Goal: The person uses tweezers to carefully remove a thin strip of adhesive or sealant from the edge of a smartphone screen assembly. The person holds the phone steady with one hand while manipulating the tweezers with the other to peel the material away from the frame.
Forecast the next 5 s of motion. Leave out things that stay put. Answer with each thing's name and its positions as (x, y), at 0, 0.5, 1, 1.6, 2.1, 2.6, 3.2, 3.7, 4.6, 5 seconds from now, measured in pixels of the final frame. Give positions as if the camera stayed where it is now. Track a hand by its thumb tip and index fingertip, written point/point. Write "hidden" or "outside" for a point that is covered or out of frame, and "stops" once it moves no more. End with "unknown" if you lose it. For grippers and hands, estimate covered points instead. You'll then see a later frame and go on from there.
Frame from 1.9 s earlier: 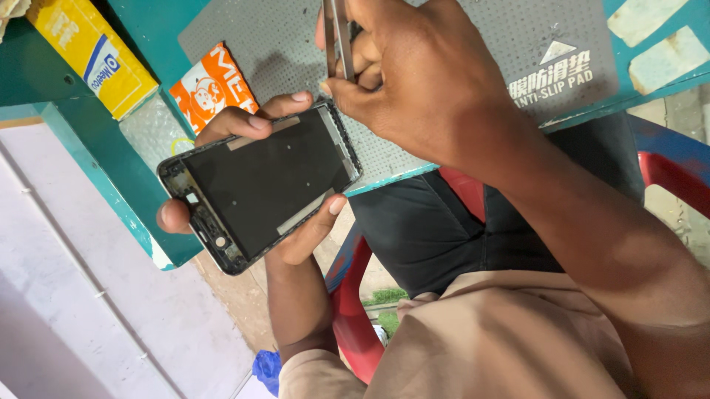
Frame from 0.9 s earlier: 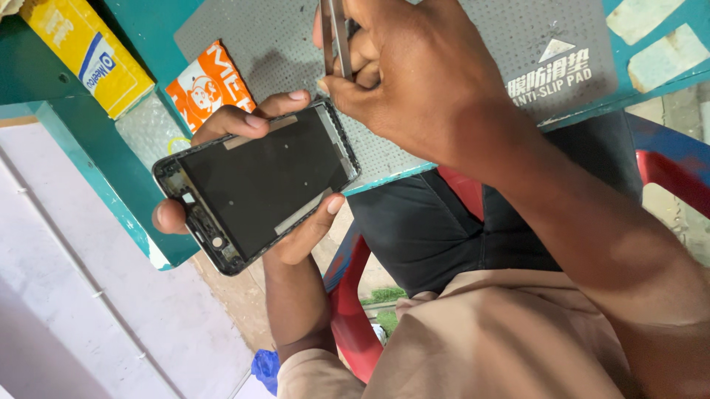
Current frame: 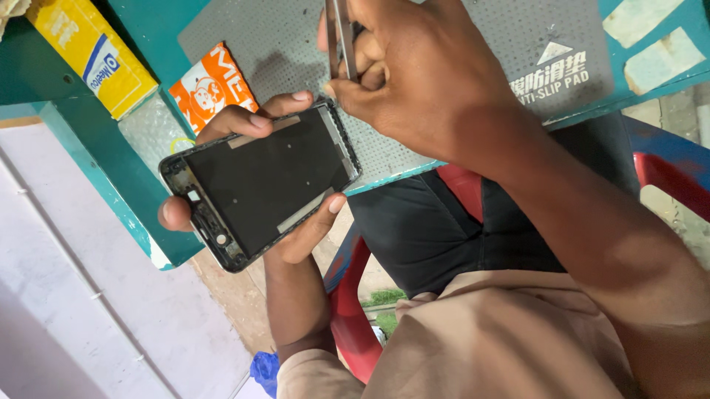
black smartphone frame assembly: (261, 184) (259, 185) (257, 183) (243, 189) (243, 209) (233, 212) (244, 218) (248, 216) (260, 158) (254, 136)
metal tweezers: (338, 28) (335, 28) (331, 27) (341, 25) (325, 40) (326, 42) (323, 48) (333, 15) outside (434, 60)
left hand: (343, 196)/(249, 130) (345, 194)/(252, 124) (345, 193)/(261, 126) (332, 194)/(238, 136) (143, 263)/(239, 156) (146, 263)/(231, 160) (165, 262)/(244, 167) (163, 258)/(245, 166) (225, 175)/(276, 116) (321, 145)/(268, 97)
right hand: (334, 83)/(336, 39) (330, 84)/(336, 38) (330, 82)/(333, 35) (346, 67)/(343, 40) (321, 102)/(325, 79) (326, 104)/(330, 92) (335, 104)/(343, 91) (323, 76)/(355, 88) (356, 62)/(362, 5) (360, 74)/(363, 45)

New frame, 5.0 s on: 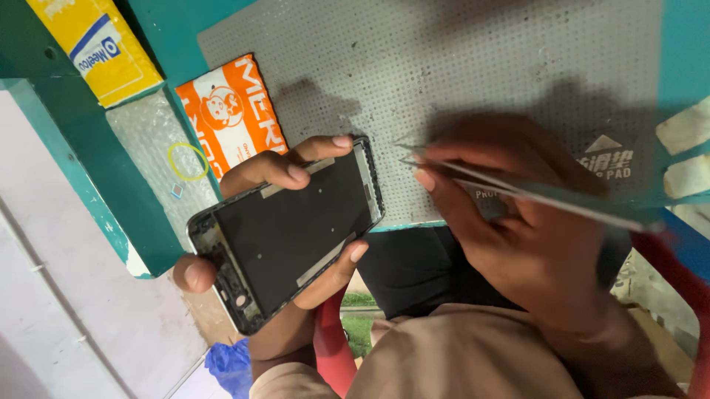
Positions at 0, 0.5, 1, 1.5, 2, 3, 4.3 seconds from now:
metal tweezers: (521, 190) (490, 211) (487, 211) (492, 210) (497, 211) (498, 208) (503, 215)
left hand: (366, 246)/(309, 180) (351, 246)/(302, 176) (359, 245)/(305, 175) (368, 241)/(298, 171) (364, 242)/(295, 167) (368, 240)/(295, 174) (367, 244)/(294, 173)
right hand: (422, 172)/(437, 148) (418, 199)/(424, 165) (416, 201)/(428, 173) (417, 193)/(430, 168) (423, 192)/(433, 172) (422, 193)/(435, 168) (428, 195)/(438, 171)

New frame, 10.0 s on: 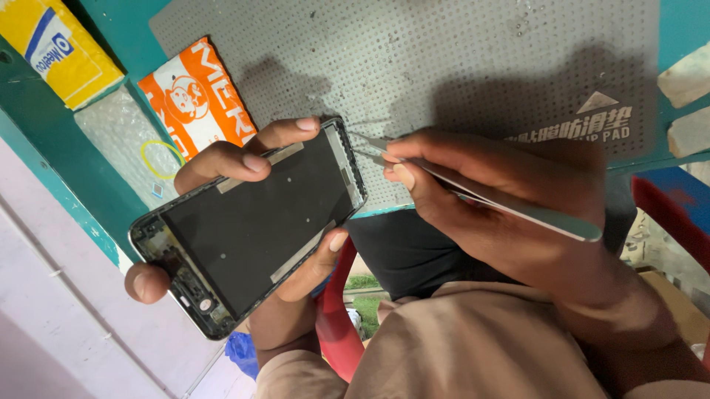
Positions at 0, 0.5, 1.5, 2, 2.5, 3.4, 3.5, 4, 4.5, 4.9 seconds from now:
metal tweezers: (472, 188) (480, 185) (457, 170) (458, 171) (458, 172) (458, 174) (458, 173) (459, 174) (459, 174) (475, 166)
right hand: (394, 172)/(400, 149) (402, 167)/(408, 139) (391, 156)/(395, 123) (394, 157)/(397, 125) (394, 156)/(394, 127) (393, 160)/(393, 130) (394, 160)/(396, 134) (394, 160)/(395, 134) (394, 160)/(394, 131) (398, 142)/(401, 104)

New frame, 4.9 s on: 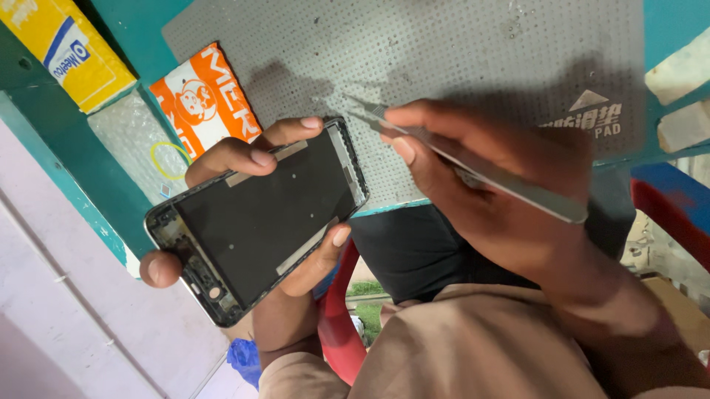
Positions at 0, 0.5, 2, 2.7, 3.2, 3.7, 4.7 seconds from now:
black smartphone frame assembly: (259, 218) (269, 243) (274, 232) (277, 231) (275, 233) (267, 223) (274, 196)
metal tweezers: (464, 158) (548, 143) (398, 32) (403, 33) (402, 40) (540, 126) (500, 239)
left hand: (347, 227)/(266, 158) (358, 235)/(197, 255) (358, 242)/(280, 171) (362, 246)/(288, 167) (362, 249)/(284, 171) (353, 237)/(277, 160) (185, 259)/(280, 152)
right hand: (394, 138)/(395, 103) (431, 123)/(462, 84) (353, 123)/(375, 57) (350, 119)/(377, 54) (346, 126)/(376, 56) (409, 161)/(453, 116) (429, 219)/(432, 192)

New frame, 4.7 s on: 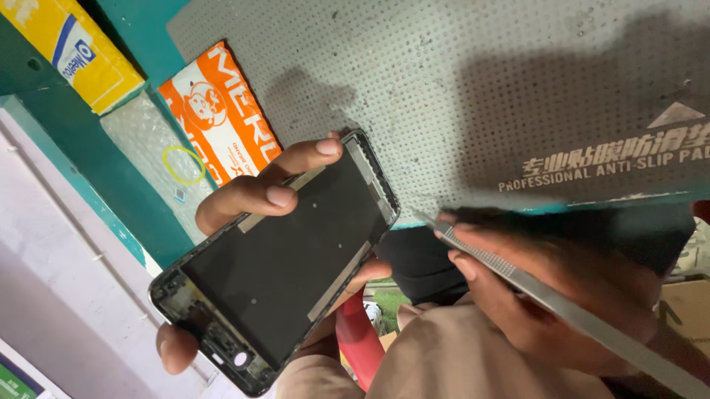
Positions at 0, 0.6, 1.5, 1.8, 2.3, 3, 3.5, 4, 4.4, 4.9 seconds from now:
black smartphone frame assembly: (280, 260) (284, 257) (282, 258) (281, 255) (296, 245) (293, 242) (293, 244) (291, 247) (285, 250) (272, 267)
metal tweezers: (555, 305) (544, 312) (541, 302) (553, 284) (558, 265) (556, 263) (557, 239) (555, 232) (561, 231) (569, 278)
left hand: (174, 357)/(287, 199) (162, 281)/(300, 205) (161, 302)/(296, 218) (156, 300)/(298, 222) (242, 246)/(299, 197) (191, 286)/(299, 210) (188, 294)/(304, 205) (181, 342)/(298, 191) (175, 341)/(290, 194) (152, 365)/(279, 203)
right hand: (464, 265)/(470, 236) (466, 294)/(471, 248) (460, 261)/(464, 233) (471, 266)/(456, 236) (473, 250)/(464, 222) (463, 242)/(461, 206) (471, 230)/(467, 201) (473, 222)/(464, 202) (476, 225)/(466, 204) (510, 269)/(491, 230)

